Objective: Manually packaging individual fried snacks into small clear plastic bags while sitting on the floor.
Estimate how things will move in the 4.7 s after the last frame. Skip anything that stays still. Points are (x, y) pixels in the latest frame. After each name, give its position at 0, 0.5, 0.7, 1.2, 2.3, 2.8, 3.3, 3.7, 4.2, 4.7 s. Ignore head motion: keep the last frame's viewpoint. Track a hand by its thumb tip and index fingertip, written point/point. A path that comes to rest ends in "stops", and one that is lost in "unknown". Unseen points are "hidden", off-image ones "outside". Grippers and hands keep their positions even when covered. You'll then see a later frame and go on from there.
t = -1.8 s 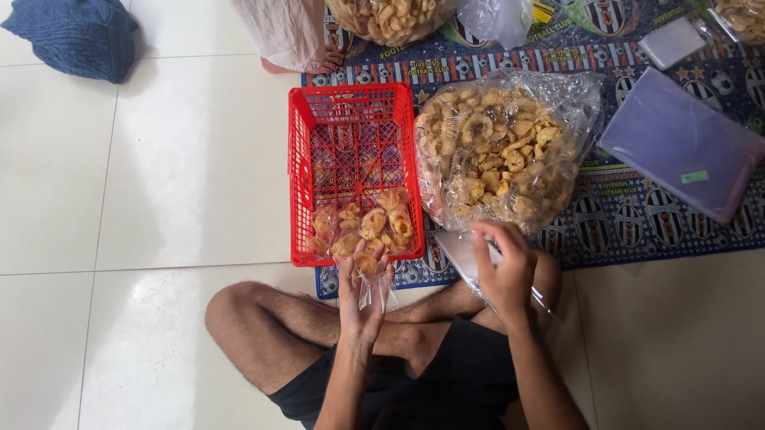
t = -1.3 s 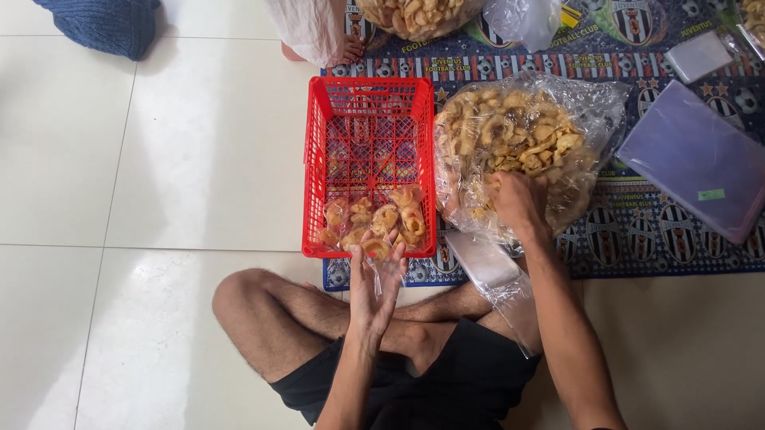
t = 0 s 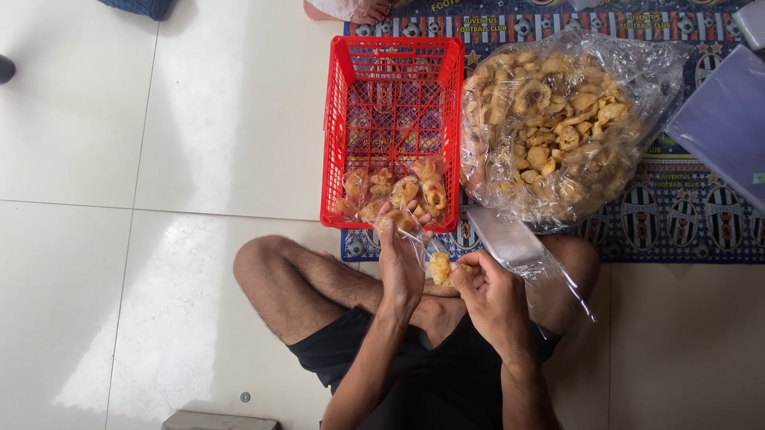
small clear bag with snacks: (410, 234) (421, 236) (421, 236) (421, 238) (450, 238) (455, 239) (455, 237) (456, 239) (449, 239) (450, 242)
round curled fried snack: (442, 270) (440, 255) (442, 251) (427, 254) (455, 249) (455, 249) (454, 247) (462, 248) (455, 245) (451, 246)
left hand: (389, 222)/(389, 201) (399, 223)/(403, 202) (401, 223)/(405, 200) (403, 229)/(413, 195) (437, 238)/(470, 244) (464, 272)/(446, 247) (446, 271)/(444, 264) (460, 282)/(458, 281) (443, 239)/(453, 224) (442, 252)/(455, 241)
right hand: (452, 274)/(457, 271) (442, 260)/(452, 237) (444, 260)/(454, 241) (433, 271)/(472, 241) (449, 253)/(464, 259) (456, 261)/(465, 268) (455, 255)/(466, 269) (467, 251)/(476, 252) (453, 263)/(462, 260) (450, 262)/(460, 257)

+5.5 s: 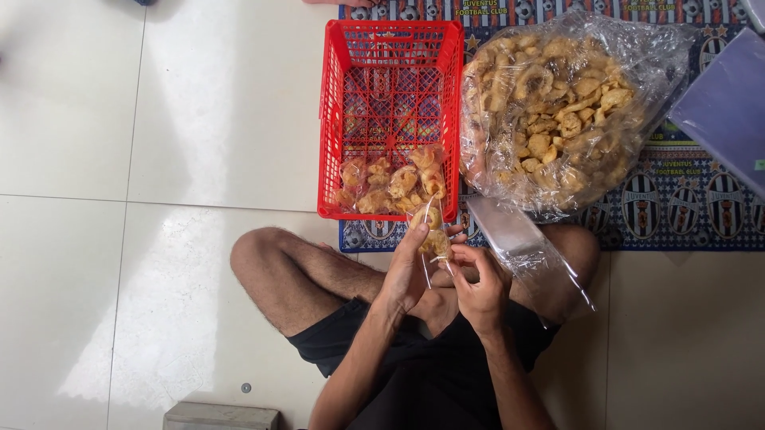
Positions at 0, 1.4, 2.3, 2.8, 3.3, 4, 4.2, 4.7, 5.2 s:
small clear bag with snacks: (432, 238) (418, 226) (399, 226) (395, 228) (404, 224) (417, 230) stops
round curled fried snack: (435, 242) (424, 223) (400, 225) (399, 226) (406, 220) hidden hidden hidden hidden
long fried snack: hidden hidden hidden hidden (463, 238) (438, 242) (434, 240) (439, 241) (435, 249)
left hand: (426, 223)/(435, 214) (408, 214)/(417, 212) (383, 218)/(401, 210) (382, 218)/(399, 212) (384, 212)/(397, 209) (404, 222)/(416, 217) (401, 220)/(413, 214) (401, 220)/(414, 215) (405, 220)/(428, 217)
right hand: (441, 257)/(450, 246) (457, 245)/(462, 235) (524, 127)/(523, 144) (530, 136)/(532, 134) (481, 242)/(479, 235) (453, 251)/(455, 250) (451, 253)/(451, 249) (459, 252)/(453, 248) (457, 253)/(450, 254)

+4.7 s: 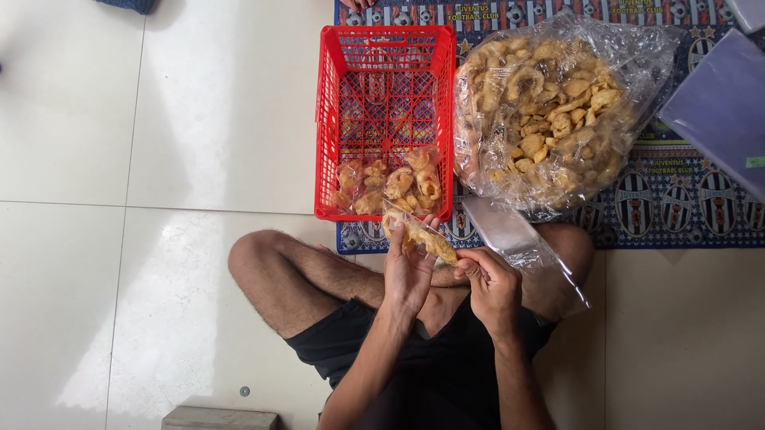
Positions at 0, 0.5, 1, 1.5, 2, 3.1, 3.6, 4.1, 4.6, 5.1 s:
small clear bag with snacks: (414, 233) (414, 234) (420, 232) (420, 228) (420, 230) (416, 229) (428, 237) (429, 234) (435, 229) (454, 221)
long fried snack: (438, 246) (434, 254) (451, 245) (448, 242) (450, 245) (434, 254) (446, 258) (445, 258) (451, 260) (453, 243)
left hand: (400, 225)/(413, 220) (403, 225)/(427, 221) (403, 226)/(423, 222) (411, 224)/(420, 225) (408, 225)/(418, 220) (411, 231)/(418, 223) (426, 232)/(419, 221) (430, 228)/(417, 216) (442, 237)/(431, 219) (449, 270)/(440, 217)
right hand: (458, 257)/(452, 252) (455, 258)/(449, 259) (472, 255)/(464, 255) (466, 255)/(461, 255) (477, 252)/(466, 256) (452, 267)/(465, 247) (473, 257)/(467, 247) (461, 263)/(460, 245) (441, 267)/(451, 247) (459, 261)/(473, 249)

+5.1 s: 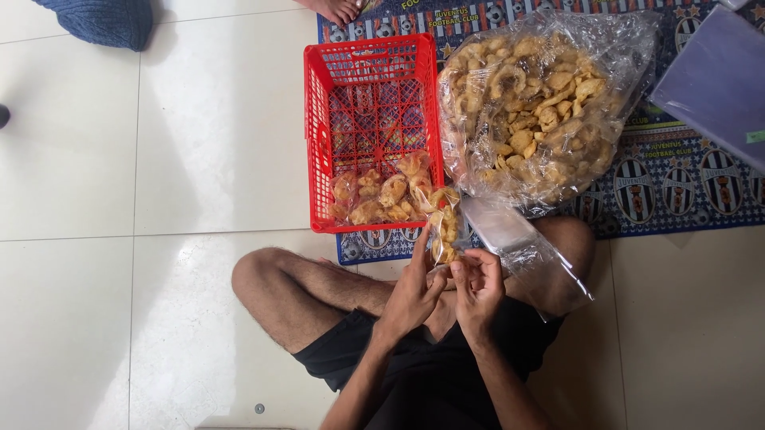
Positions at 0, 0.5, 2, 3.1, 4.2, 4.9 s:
small clear bag with snacks: (445, 226) (454, 229) (416, 234) (415, 233) (430, 230) (443, 215)
long fried snack: (446, 247) (456, 258) (433, 258) (434, 255) (450, 238) (449, 230)
left hand: (443, 274)/(429, 222) (449, 274)/(439, 233) (397, 227)/(427, 219) (416, 233)/(419, 221) (447, 247)/(453, 242) (466, 266)/(429, 243)
right hand: (454, 264)/(467, 252) (442, 265)/(465, 260) (431, 278)/(448, 275) (433, 269)/(438, 268) (449, 259)/(459, 253) (451, 256)/(459, 250)

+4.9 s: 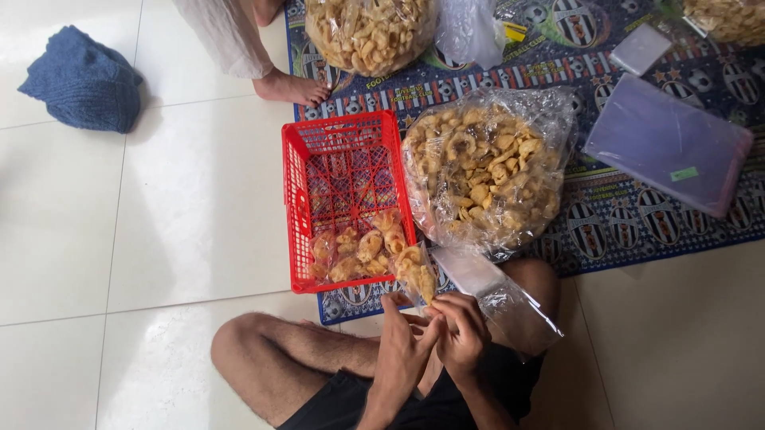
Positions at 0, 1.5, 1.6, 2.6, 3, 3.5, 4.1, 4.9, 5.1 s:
small clear bag with snacks: (416, 272) (389, 262) (390, 261) (371, 228) (372, 233) (369, 242) stops
long fried snack: (423, 285) (399, 268) (399, 264) hidden hidden hidden hidden hidden hidden
empty small clear plastic bag: (526, 322) (526, 322) (526, 322) (526, 322) (526, 322) (526, 322) (526, 322) (578, 341) (575, 347)
left hand: (442, 319)/(407, 300) (406, 291)/(413, 294) (406, 290)/(413, 295) (359, 219)/(363, 217) (359, 241)/(364, 240) (372, 310)/(386, 290) (416, 311)/(421, 309) stops
right hand: (428, 310)/(433, 304) (412, 287)/(425, 272) (416, 283)/(425, 270) (368, 218)/(373, 218) (372, 243)/(374, 233) (375, 366)/(380, 340) (589, 347)/(610, 344) (616, 347)/(614, 345) (607, 348)/(605, 345)

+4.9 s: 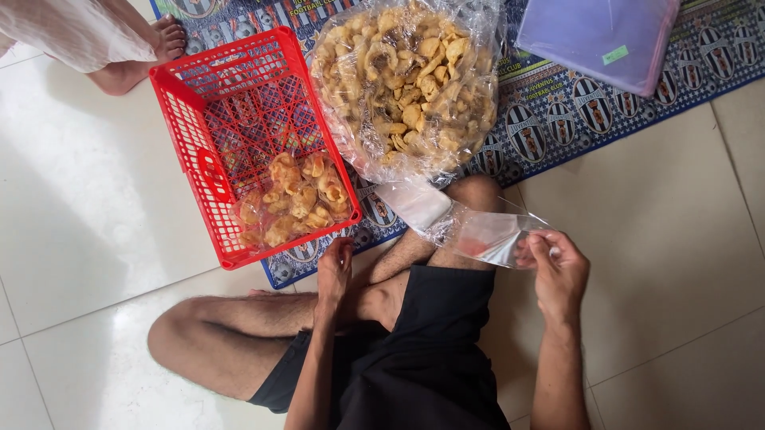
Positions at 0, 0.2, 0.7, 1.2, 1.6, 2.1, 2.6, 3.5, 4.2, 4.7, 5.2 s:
empty small clear plastic bag: (502, 239) (498, 246) (342, 258) (345, 261) (335, 261) (340, 255) (344, 256) (324, 258) (315, 258) (304, 258) (298, 257)
left hand: (347, 247)/(354, 242) (345, 249)/(354, 245) (323, 255)/(330, 255) (325, 253)/(337, 251) (308, 260)/(309, 266) (294, 251)/(284, 249) (327, 256)/(334, 248) (301, 254)/(301, 266) (318, 262)/(305, 265) (312, 256)/(314, 250) (327, 266)/(318, 275)
right hand: (536, 236)/(534, 234) (528, 240)/(526, 237) (349, 236)/(347, 240) (360, 229)/(357, 233) (381, 218)/(370, 223) (389, 223)/(387, 227) (367, 229)/(368, 237) (367, 236)/(364, 235) (340, 254)/(349, 254) (322, 272)/(318, 250) (321, 289)/(318, 259)

